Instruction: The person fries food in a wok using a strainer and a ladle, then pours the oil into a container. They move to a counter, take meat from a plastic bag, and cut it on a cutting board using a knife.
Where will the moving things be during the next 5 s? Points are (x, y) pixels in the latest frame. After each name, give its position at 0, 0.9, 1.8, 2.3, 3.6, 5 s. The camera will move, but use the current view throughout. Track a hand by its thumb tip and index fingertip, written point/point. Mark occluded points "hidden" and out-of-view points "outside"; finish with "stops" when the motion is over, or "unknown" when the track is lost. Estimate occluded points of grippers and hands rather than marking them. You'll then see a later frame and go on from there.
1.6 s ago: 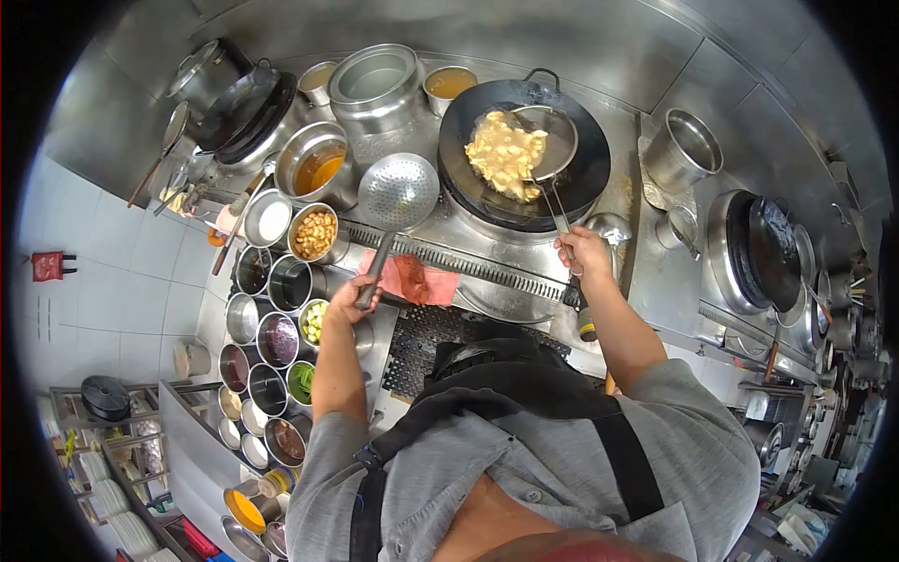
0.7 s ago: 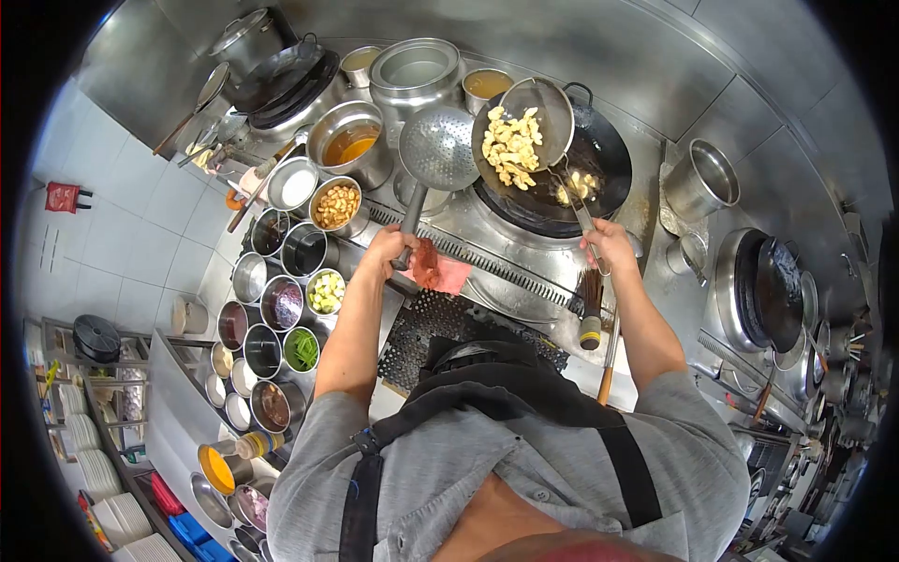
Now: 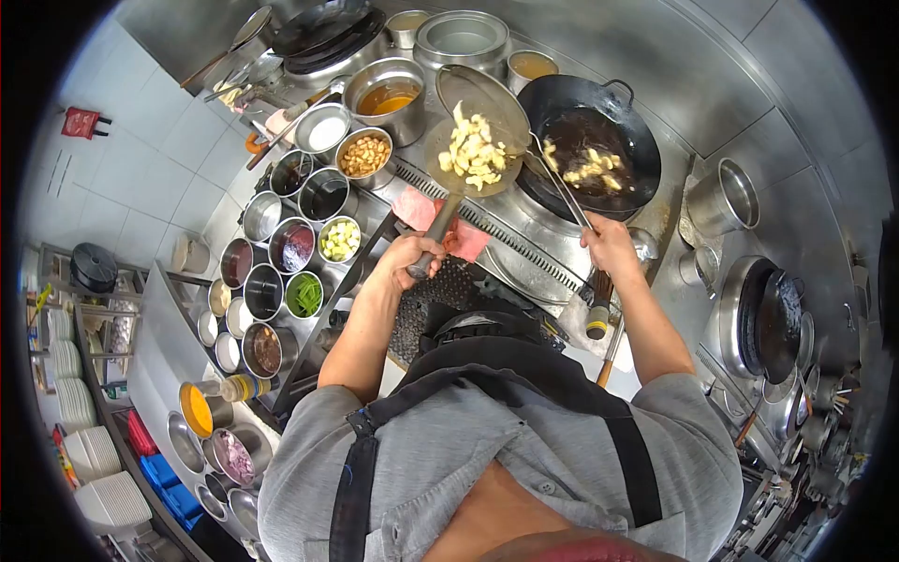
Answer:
wire mesh strainer: (485, 110) (592, 147) (488, 122) (594, 85) (691, 104) hidden
perforated metal skimmer: (473, 157) (469, 157) (460, 162) (461, 156) (459, 142) (382, 363)
fried food pieces: (473, 152) (465, 161) (461, 161) (461, 157) (452, 148) (388, 336)
left hand: (439, 245)/(439, 242) (432, 247)/(434, 243) (425, 256)/(426, 250) (421, 235)/(422, 234) (423, 214)/(422, 218) (422, 449)/(417, 442)
right hand: (588, 230)/(577, 214) (614, 247)/(614, 250) (583, 258)/(580, 239) (635, 240)/(632, 225) (686, 212)/(691, 205) (730, 259)/(745, 258)

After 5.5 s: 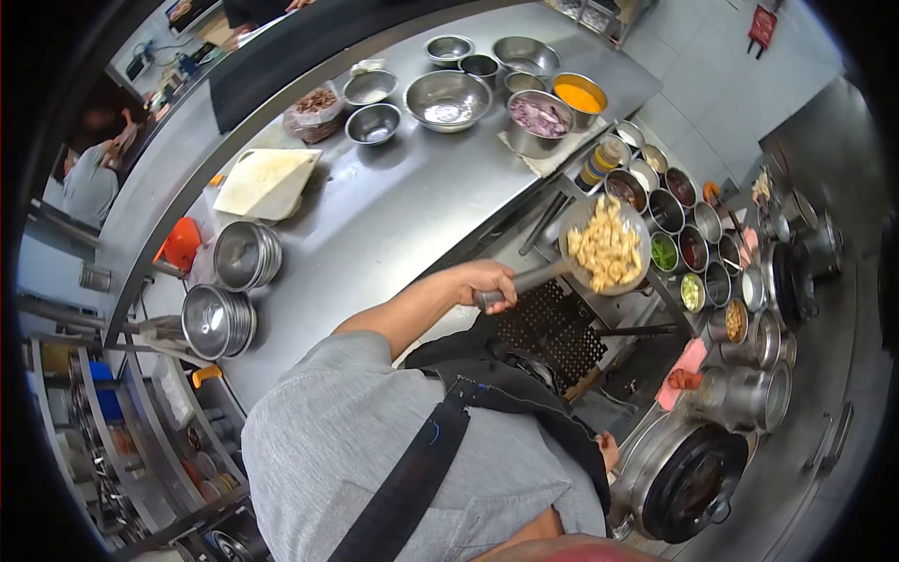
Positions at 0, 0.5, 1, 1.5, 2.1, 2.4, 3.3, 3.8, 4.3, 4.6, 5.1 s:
perforated metal skimmer: (604, 246) (462, 67) (411, 62) (602, 146) (738, 383) (731, 395) (724, 393) stops
fried food pieces: (605, 247) (463, 71) (443, 95) (443, 95) (443, 95) (443, 95) (443, 95) hidden hidden hidden hidden
red cloth rag: (684, 379) (684, 379) (684, 379) (684, 379) (684, 379) (684, 379) (692, 381) (695, 386) (705, 415) (697, 423) (705, 452)
left hand: (512, 295)/(516, 286) (412, 156)/(410, 148) (406, 153)/(392, 137) (489, 222)/(491, 209) (698, 361)/(697, 360) (711, 371)/(709, 373) (687, 386)/(680, 376) (688, 389)/(692, 383) (706, 418)/(707, 419) (699, 429)/(698, 431) (714, 456)/(709, 454)
right hand: (604, 434)/(608, 430) (584, 444)/(585, 443) (578, 454)/(575, 454) (584, 446)/(584, 446) (594, 475)/(597, 474) (618, 481)/(619, 477) (693, 352)/(691, 354) (616, 466)/(615, 465) (576, 545)/(574, 547) outside outside

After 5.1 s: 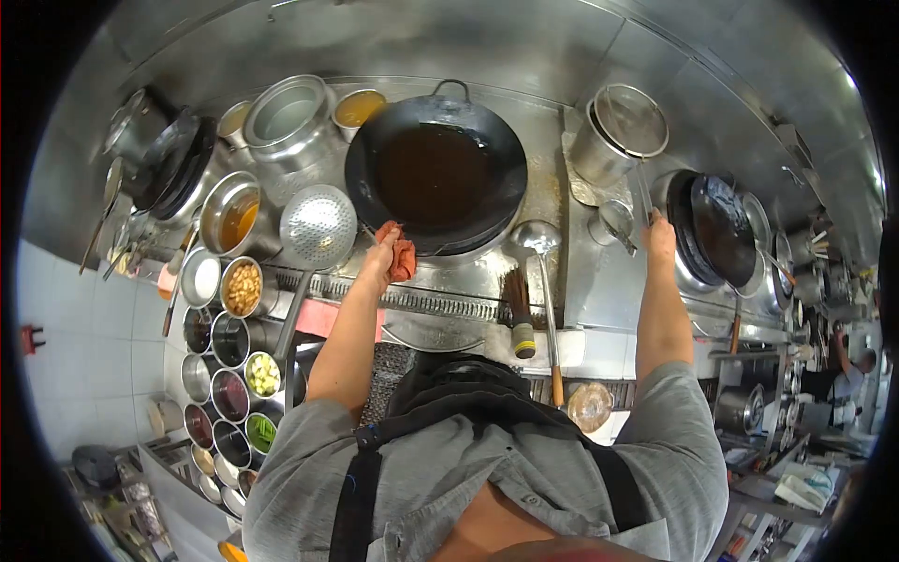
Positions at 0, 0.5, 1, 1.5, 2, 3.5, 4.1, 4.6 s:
black wok: (435, 169) (437, 170) (436, 170) (425, 177) (437, 177) (564, 60) (604, 39) (452, 164)
red cloth rag: (399, 253) (402, 250) (401, 248) (407, 262) (404, 253) (580, 39) (646, 29) (377, 191)
left hand: (395, 226)/(397, 227) (407, 236)/(412, 236) (410, 235)/(409, 224) (410, 245)/(405, 236) (410, 236)/(406, 225) (596, 28)/(596, 28) (656, 22)/(649, 9) (384, 167)/(389, 152)
right hand: (648, 220)/(653, 205) (673, 238)/(680, 221) (636, 299)/(650, 287) (590, 431)/(591, 427) (586, 441)/(586, 436) (573, 465)/(574, 461) (558, 482)/(558, 480) (603, 399)/(606, 391)

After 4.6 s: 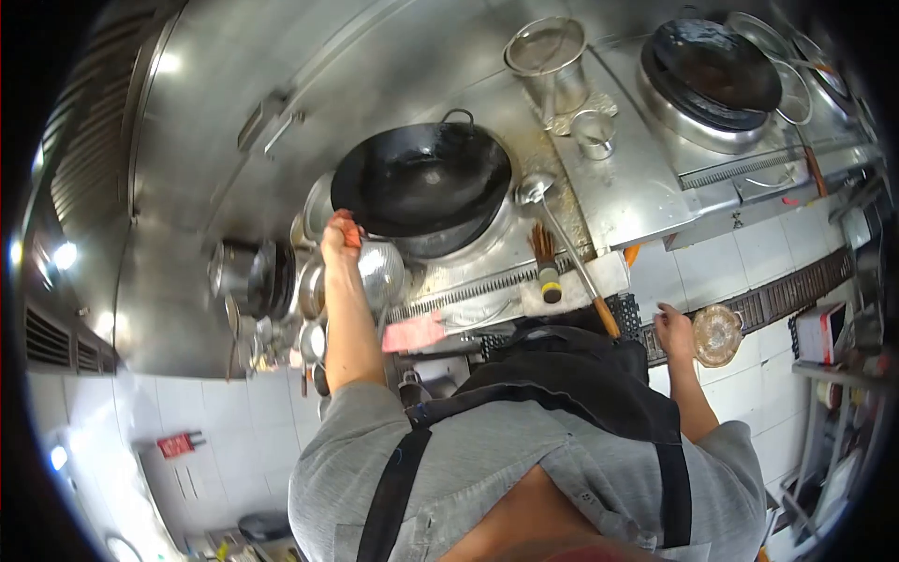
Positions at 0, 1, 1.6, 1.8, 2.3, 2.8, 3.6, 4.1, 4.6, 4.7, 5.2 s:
wire mesh strainer: (545, 46) (545, 46) (545, 46) (545, 46) (545, 46) (545, 46) (495, 42) (474, 59) (541, 47) stops
red cloth rag: (348, 230) (406, 269) (407, 323) (400, 325) stops
long ladle with wooden handle: (566, 244) (404, 144) (328, 217) (322, 212) (385, 207) (466, 165) (481, 184) stops
left hand: (345, 215)/(345, 204) (392, 260)/(401, 259) (403, 329)/(389, 318) (402, 327)/(384, 320) (404, 357)/(382, 350) (502, 449)/(494, 447) (464, 418)/(463, 415) (475, 423)/(475, 427) (476, 428)/(475, 429) (473, 436)/(473, 437) (451, 406)/(450, 402)
right hand: (657, 315)/(661, 304) (428, 238)/(429, 230) (319, 229)/(322, 228) (312, 222)/(315, 223) (377, 217)/(384, 220) (503, 193)/(490, 180) (515, 106)/(511, 101) (544, 110)/(540, 96) (608, 82)/(616, 94) (650, 105)/(654, 127) (629, 386)/(638, 392)

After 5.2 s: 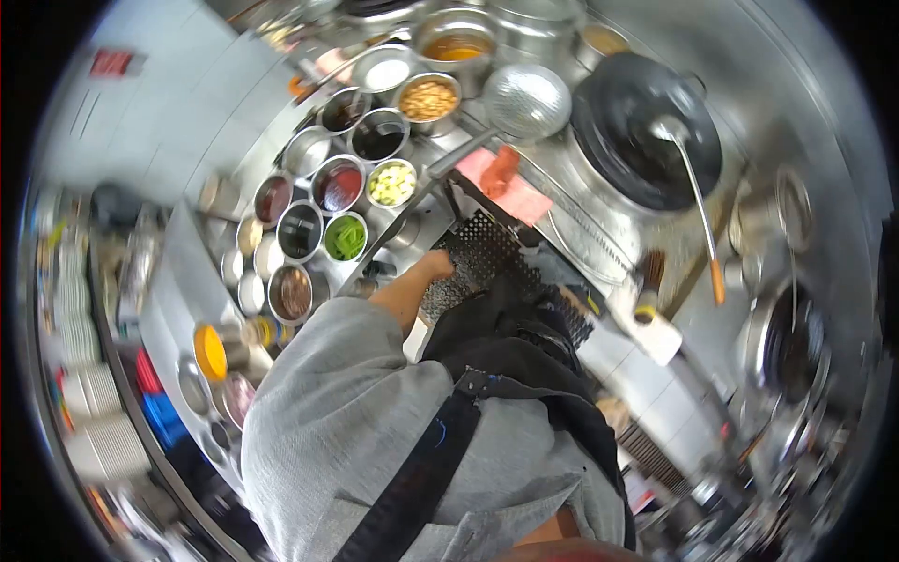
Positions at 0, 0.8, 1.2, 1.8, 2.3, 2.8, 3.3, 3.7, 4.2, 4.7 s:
left hand: (443, 272)/(441, 265) (524, 323)/(524, 316) (595, 443)/(601, 436) (616, 488)/(620, 486) (647, 469)/(645, 472) (647, 524)/(647, 522) (622, 547)/(620, 547) outside outside outside
right hand: (588, 413)/(585, 422) (515, 494)/(514, 493) (536, 561)/outside (519, 561)/outside outside outside outside outside outside outside

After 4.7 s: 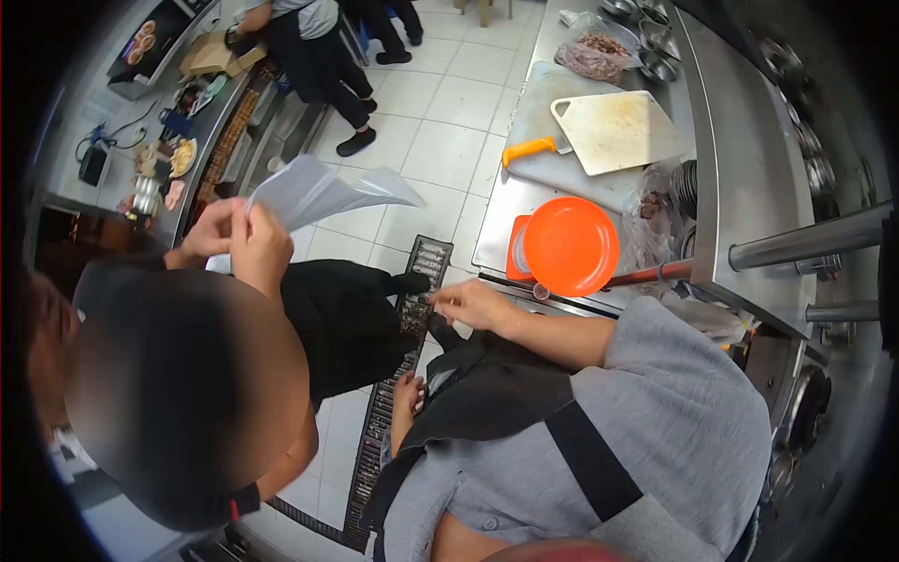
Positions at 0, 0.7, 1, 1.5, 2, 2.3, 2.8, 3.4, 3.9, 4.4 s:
small white cutting board: (618, 132) (618, 132) (613, 124) (625, 151) (612, 151) (609, 94) (612, 38) outside outside outside
knife with yellow handle: (541, 146) (541, 146) (541, 146) (541, 146) (541, 146) (541, 146) (541, 146) (541, 146) (541, 146) (583, 138)
left hand: (421, 376)/(413, 367) (338, 298)/(340, 290) (331, 201)/(339, 198) (358, 106)/(361, 109) (418, 44)/(422, 47) (514, 41)/(517, 51) (573, 7)/(579, 14) outside outside (511, 21)/(514, 29)
right hand: (442, 303)/(435, 294) (481, 99)/(512, 90) (600, 127)/(623, 142) (613, 177)/(614, 197) (613, 169)/(603, 184) (615, 98)/(611, 101) (602, 28)/(606, 33) outside (546, 47)/(545, 59) (540, 144)/(566, 148)

